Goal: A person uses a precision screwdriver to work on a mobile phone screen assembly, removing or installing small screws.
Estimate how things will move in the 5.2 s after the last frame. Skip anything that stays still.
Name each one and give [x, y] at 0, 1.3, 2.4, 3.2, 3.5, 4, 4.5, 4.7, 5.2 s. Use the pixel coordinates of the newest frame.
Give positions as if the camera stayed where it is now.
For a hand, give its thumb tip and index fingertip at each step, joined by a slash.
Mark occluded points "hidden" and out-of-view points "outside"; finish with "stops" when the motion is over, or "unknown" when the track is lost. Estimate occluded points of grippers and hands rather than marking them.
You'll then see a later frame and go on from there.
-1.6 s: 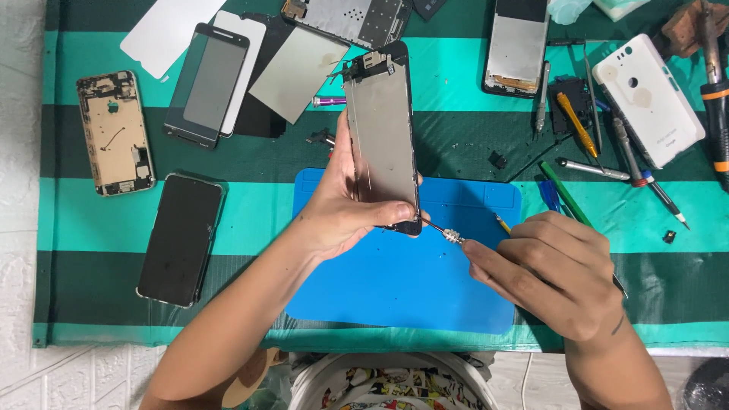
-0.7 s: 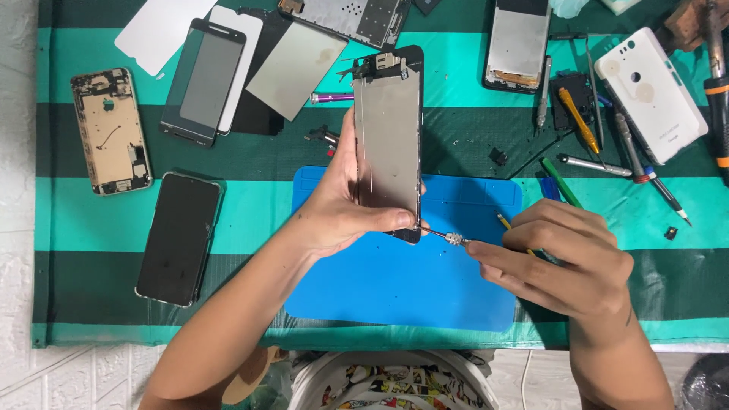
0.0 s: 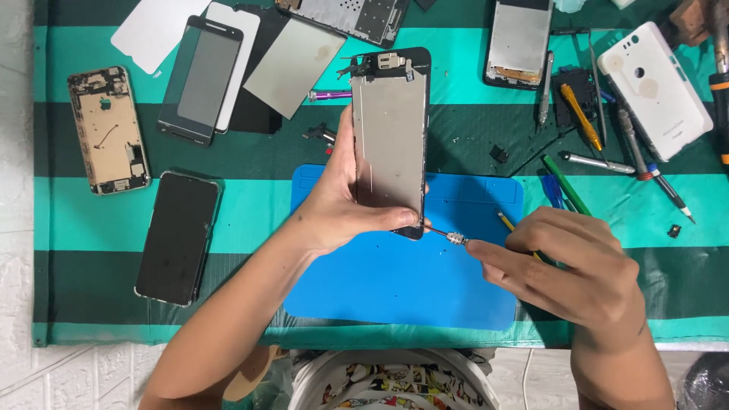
right hand: [481, 267]/[474, 247] [478, 249]/[483, 231] [480, 259]/[478, 248] [486, 276]/[476, 260] [488, 275]/[477, 258] [482, 267]/[481, 258] [481, 267]/[483, 258] [483, 267]/[484, 259] [486, 266]/[485, 252]

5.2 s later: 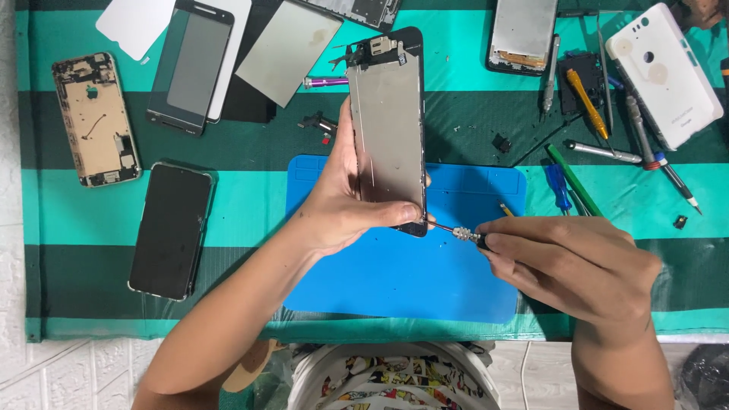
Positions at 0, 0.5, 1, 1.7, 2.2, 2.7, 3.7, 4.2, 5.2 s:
phone screen assembly with metal backplate: [387, 131] [391, 134] [392, 132] [390, 129] [390, 127] [389, 128] [390, 128] [391, 127] [374, 111]
black precision screwdriver with silver chuck: [482, 240] [485, 240] [486, 236] [487, 231] [484, 228] [485, 226] [482, 222] [478, 215] [490, 187]
left hand: [412, 212]/[374, 85] [415, 211]/[379, 89] [421, 209]/[376, 87] [417, 207]/[369, 85] [417, 203]/[374, 88] [418, 204]/[373, 87] [419, 201]/[375, 88] [418, 196]/[375, 87] [360, 138]/[371, 79]
right hand: [489, 261]/[489, 246] [481, 258]/[489, 234] [475, 265]/[493, 232] [474, 261]/[490, 223] [474, 255]/[484, 226] [467, 258]/[480, 212] [472, 244]/[479, 218] [471, 229]/[472, 207] [495, 200]/[480, 179]

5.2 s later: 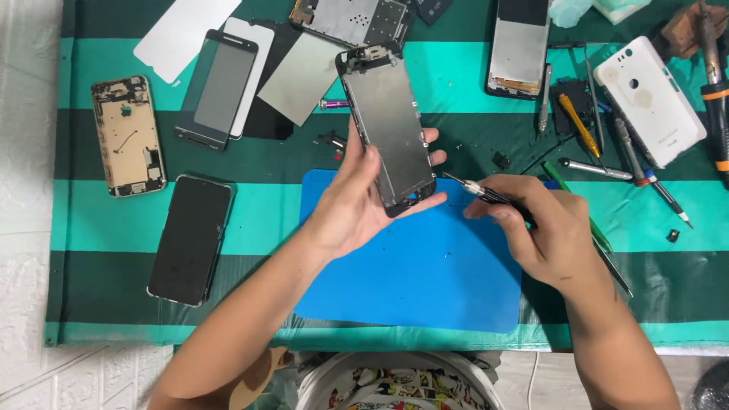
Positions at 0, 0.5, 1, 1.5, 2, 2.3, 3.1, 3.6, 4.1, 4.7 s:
phone screen assembly with metal backplate: [386, 129] [374, 140] [388, 170] [392, 176] [391, 179] [388, 180] [450, 199] [455, 198] [414, 279] [411, 233]
black precision screwdriver with silver chuck: [492, 197] [489, 213] [489, 249] [488, 267] [498, 260] [497, 254] [602, 252] [610, 244] [543, 259] [555, 172]
left hand: [374, 152]/[383, 101] [399, 179]/[337, 107] [429, 215]/[353, 114] [432, 219]/[371, 124] [429, 217]/[375, 129] [439, 227]/[371, 128] [418, 237]/[398, 209] [415, 252]/[394, 220] [442, 253]/[459, 208] [437, 212]/[422, 190]
right hand: [497, 209]/[482, 191] [491, 221]/[479, 211] [437, 236]/[448, 217] [446, 236]/[452, 223] [449, 237]/[454, 223] [450, 216]/[445, 222] [543, 223]/[538, 210] [552, 217]/[540, 203] [478, 239]/[468, 256] [553, 183]/[539, 158]

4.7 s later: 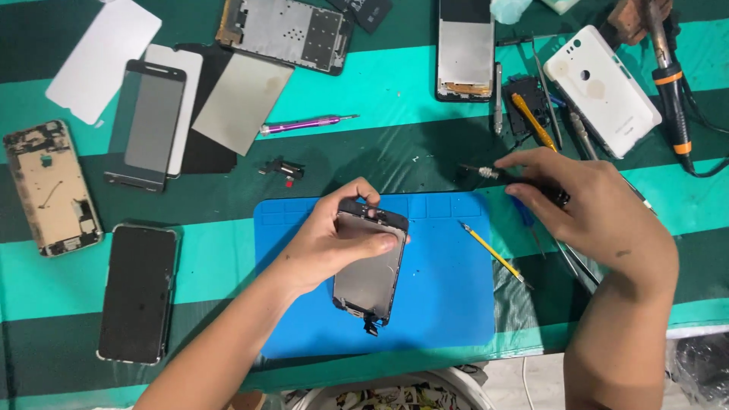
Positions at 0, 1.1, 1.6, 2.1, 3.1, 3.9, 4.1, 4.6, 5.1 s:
phone screen assembly with metal backplate: [370, 264] [344, 280] [342, 288] stops
black precision screwdriver with silver chuck: [513, 180] [472, 210] [454, 234] [435, 239] [483, 200] [456, 239] [440, 244] [435, 247] [432, 245]
left hand: [394, 241]/[378, 216] [357, 226]/[345, 222] [396, 236]/[408, 225] [383, 236]/[387, 221] [305, 186]/[314, 181] [361, 222]/[374, 219] [368, 229]/[381, 226] [371, 237]/[386, 234] [372, 234]/[385, 229]
right hand: [511, 192]/[496, 166] [458, 211]/[457, 202] [429, 230]/[423, 225] [405, 222]/[394, 224] [465, 204]/[469, 189] [443, 245]/[457, 234] [430, 251]/[442, 241] [432, 256]/[438, 246] [430, 257]/[434, 246]

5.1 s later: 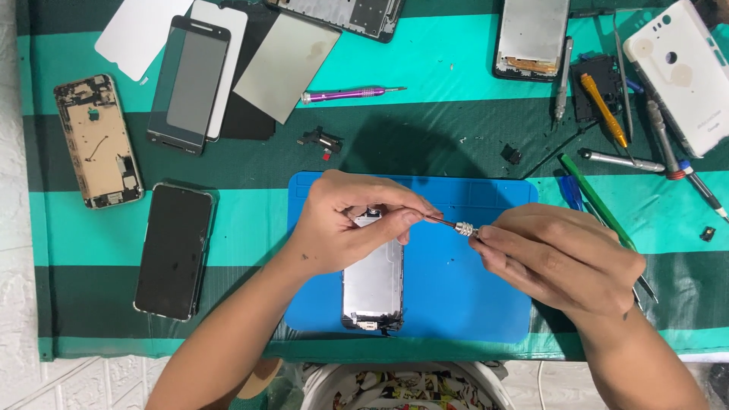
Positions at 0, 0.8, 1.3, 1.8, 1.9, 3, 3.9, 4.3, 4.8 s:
phone screen assembly with metal backplate: [372, 270] [372, 270] [372, 270] [372, 270] [372, 270] [388, 265] [396, 251] [389, 255] [382, 270]
black precision screwdriver with silver chuck: [481, 233] [473, 224] [485, 221] [497, 212] [497, 209] [515, 198] [530, 215] [523, 217] [486, 263]
left hand: [416, 216]/[430, 212] [417, 214]/[433, 202] [400, 197]/[404, 193] [386, 276]/[383, 205] [384, 275]/[378, 204] [409, 275]/[398, 211] [433, 236]/[416, 195] [428, 228]/[411, 190] [405, 248]/[404, 216]
right hand: [477, 247]/[483, 235] [470, 239]/[473, 225] [477, 229]/[487, 223] [489, 218]/[502, 217] [490, 215]/[501, 213] [503, 205]/[521, 198] [511, 224]/[528, 220] [508, 224]/[524, 221] [483, 282]/[487, 266]

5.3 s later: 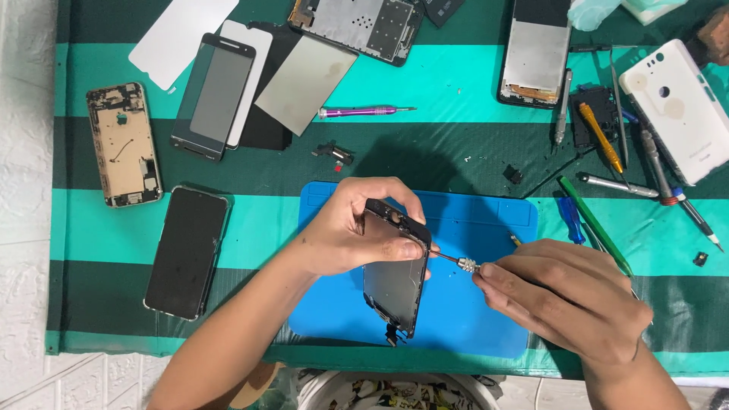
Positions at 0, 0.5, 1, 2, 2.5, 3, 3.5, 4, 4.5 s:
phone screen assembly with metal backplate: [395, 271] [396, 272] [393, 266] [394, 270] [394, 266] [394, 262] [395, 259] [394, 255] [395, 251]
black precision screwdriver with silver chuck: [484, 271] [486, 272] [484, 268] [488, 270] [491, 267] [491, 262] [493, 259] [491, 258] [489, 254]
left hand: [418, 255]/[419, 224] [422, 254]/[422, 226] [418, 250]/[417, 222] [424, 253]/[417, 227] [424, 247]/[420, 224] [424, 243]/[420, 221] [425, 240]/[422, 218] [426, 235]/[421, 215] [425, 233]/[421, 211]
right hand: [479, 294]/[482, 275] [482, 295]/[482, 275] [479, 284]/[479, 270] [484, 275]/[485, 257] [475, 282]/[487, 250] [476, 278]/[493, 254] [469, 276]/[491, 242] [475, 271]/[492, 249] [470, 267]/[486, 243]

